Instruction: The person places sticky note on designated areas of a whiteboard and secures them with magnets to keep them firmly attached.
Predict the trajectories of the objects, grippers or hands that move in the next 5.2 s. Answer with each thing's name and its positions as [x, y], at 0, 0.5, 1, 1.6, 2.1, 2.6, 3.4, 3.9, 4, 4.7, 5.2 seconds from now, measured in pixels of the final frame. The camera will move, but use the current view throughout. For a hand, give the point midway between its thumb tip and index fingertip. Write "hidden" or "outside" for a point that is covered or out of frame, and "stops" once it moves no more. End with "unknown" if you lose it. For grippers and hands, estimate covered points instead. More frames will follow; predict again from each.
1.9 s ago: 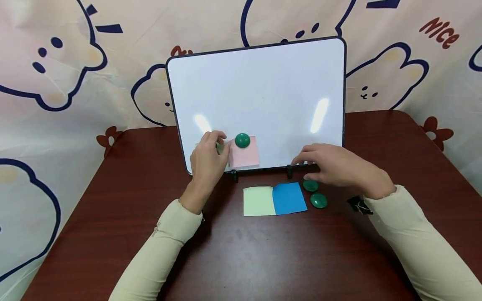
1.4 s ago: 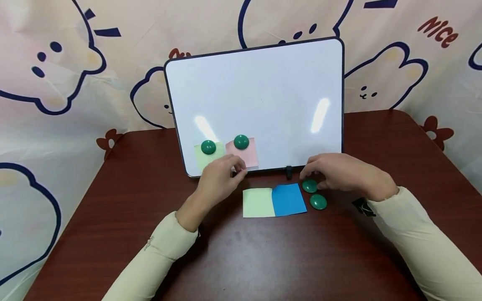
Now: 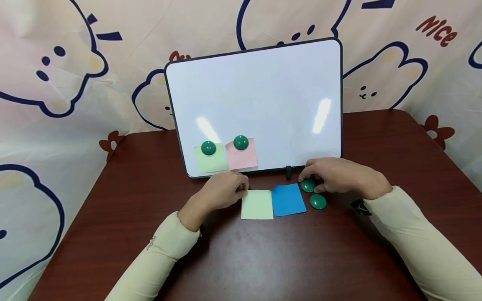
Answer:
light green sticky note: [257, 205] [257, 199] [254, 194] [256, 187] [259, 174] [262, 163] [271, 154] stops
round green magnet: [308, 185] [306, 186] [304, 177] [307, 172] [304, 177] [301, 177] [302, 177] [302, 176] [302, 175] [300, 170] [294, 163]
left hand: [241, 193] [241, 188] [236, 182] [242, 173] [241, 163] [245, 153] [254, 143] stops
right hand: [304, 188] [301, 189] [299, 180] [302, 175] [299, 179] [296, 180] [296, 179] [296, 179] [297, 178] [295, 173] [289, 166]

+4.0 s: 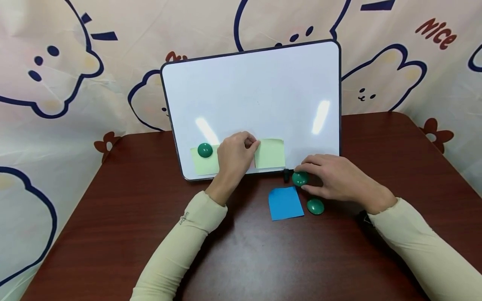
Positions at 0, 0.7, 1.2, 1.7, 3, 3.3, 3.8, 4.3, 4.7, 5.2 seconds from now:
round green magnet: [300, 178] [298, 173] [291, 166] [283, 157] [269, 144] stops
left hand: [253, 142] [252, 143] [252, 143] [252, 143] [252, 143] [252, 142] [252, 142] [252, 142] [253, 147] [268, 181]
right hand: [295, 181] [293, 176] [287, 169] [278, 160] [264, 146] [263, 145] [264, 145] [273, 158] [285, 169] [300, 187]

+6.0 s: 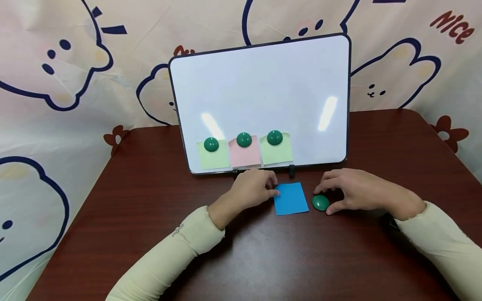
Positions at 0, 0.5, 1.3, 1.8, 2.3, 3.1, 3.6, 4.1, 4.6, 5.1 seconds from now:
blue sticky note: [291, 199] [288, 199] [290, 184] [293, 166] [299, 158] [309, 146] [309, 146] [310, 145] [309, 143] [307, 149]
round green magnet: [321, 202] [321, 202] [320, 204] [320, 203] [320, 202] [318, 200] [317, 180] [316, 160] [313, 149] [308, 137]
left hand: [273, 190] [273, 188] [275, 171] [276, 156] [282, 149] [293, 138] stops
right hand: [315, 205] [314, 207] [313, 207] [313, 206] [313, 206] [312, 203] [311, 183] [312, 163] [308, 151] [304, 139]

